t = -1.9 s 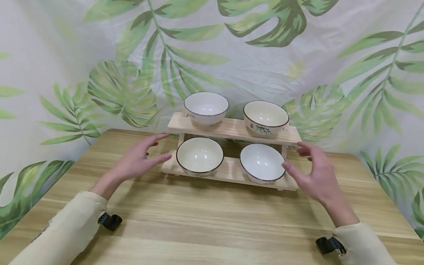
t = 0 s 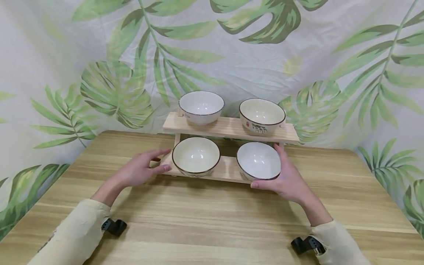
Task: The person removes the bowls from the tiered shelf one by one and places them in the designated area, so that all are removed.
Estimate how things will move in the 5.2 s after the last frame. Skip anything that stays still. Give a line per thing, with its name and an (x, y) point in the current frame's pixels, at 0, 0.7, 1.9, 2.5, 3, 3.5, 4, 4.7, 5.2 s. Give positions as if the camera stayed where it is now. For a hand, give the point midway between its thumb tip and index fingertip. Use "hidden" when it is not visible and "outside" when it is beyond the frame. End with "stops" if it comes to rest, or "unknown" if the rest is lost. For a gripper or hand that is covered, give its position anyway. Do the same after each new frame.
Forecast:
white bowl with dark rim: (259, 162) (259, 162) (250, 175) (240, 183) (232, 191) (222, 199) (212, 203) (194, 209) (185, 211)

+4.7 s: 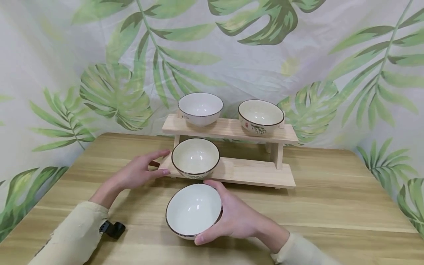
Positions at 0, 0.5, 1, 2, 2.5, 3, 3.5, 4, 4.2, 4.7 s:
white bowl with dark rim: (193, 211) (185, 212) (178, 212) (172, 209) stops
right hand: (193, 204) (184, 206) (178, 206) (173, 205) (173, 205) (180, 204) (199, 190) (209, 173) (209, 166) (204, 158)

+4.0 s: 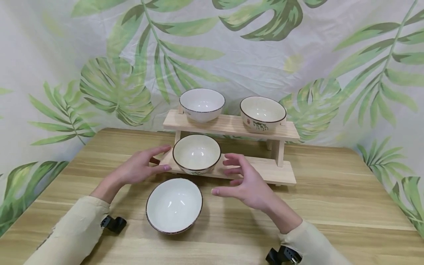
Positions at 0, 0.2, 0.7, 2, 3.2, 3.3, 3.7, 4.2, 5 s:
cream bowl with brown rim: (197, 154) (197, 154) (197, 154) (196, 153) (197, 154) (198, 154) (199, 155) (207, 158) (222, 171)
right hand: (211, 170) (210, 163) (205, 155) (194, 152) (194, 152) (195, 152) (197, 153) (205, 155) (220, 168)

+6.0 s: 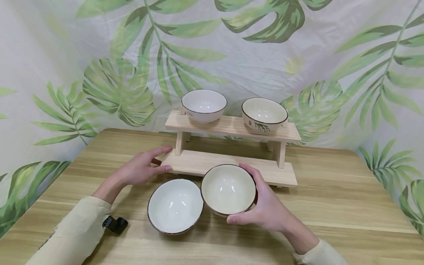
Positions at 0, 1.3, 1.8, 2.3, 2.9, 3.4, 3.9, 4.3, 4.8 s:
cream bowl with brown rim: (229, 191) (231, 206) stops
right hand: (226, 188) (229, 201) (230, 206) (229, 206) (243, 176) (267, 143) (273, 125) (270, 117) (262, 114)

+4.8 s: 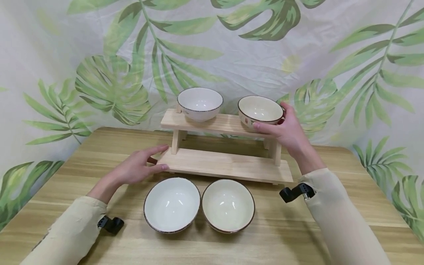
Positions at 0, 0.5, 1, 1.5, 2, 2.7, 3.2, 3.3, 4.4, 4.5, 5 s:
cream bowl with floral pattern: (260, 113) (260, 113) (260, 112) (260, 113) (267, 116) (276, 123) (283, 134) (284, 138) (291, 174) (290, 178) (288, 195)
right hand: (258, 112) (255, 111) (255, 110) (255, 111) (262, 112) (271, 121) (278, 133) (279, 138) (286, 174) (286, 178) (286, 194)

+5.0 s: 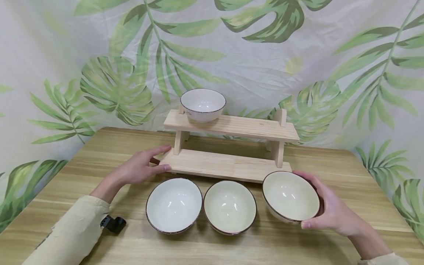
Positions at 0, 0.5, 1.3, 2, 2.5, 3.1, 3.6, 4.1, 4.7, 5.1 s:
cream bowl with floral pattern: (291, 197) (286, 207) (284, 211) stops
right hand: (288, 196) (284, 204) (281, 209) (280, 209) (281, 207) (270, 163) (247, 130) (229, 115) (216, 106) (206, 105)

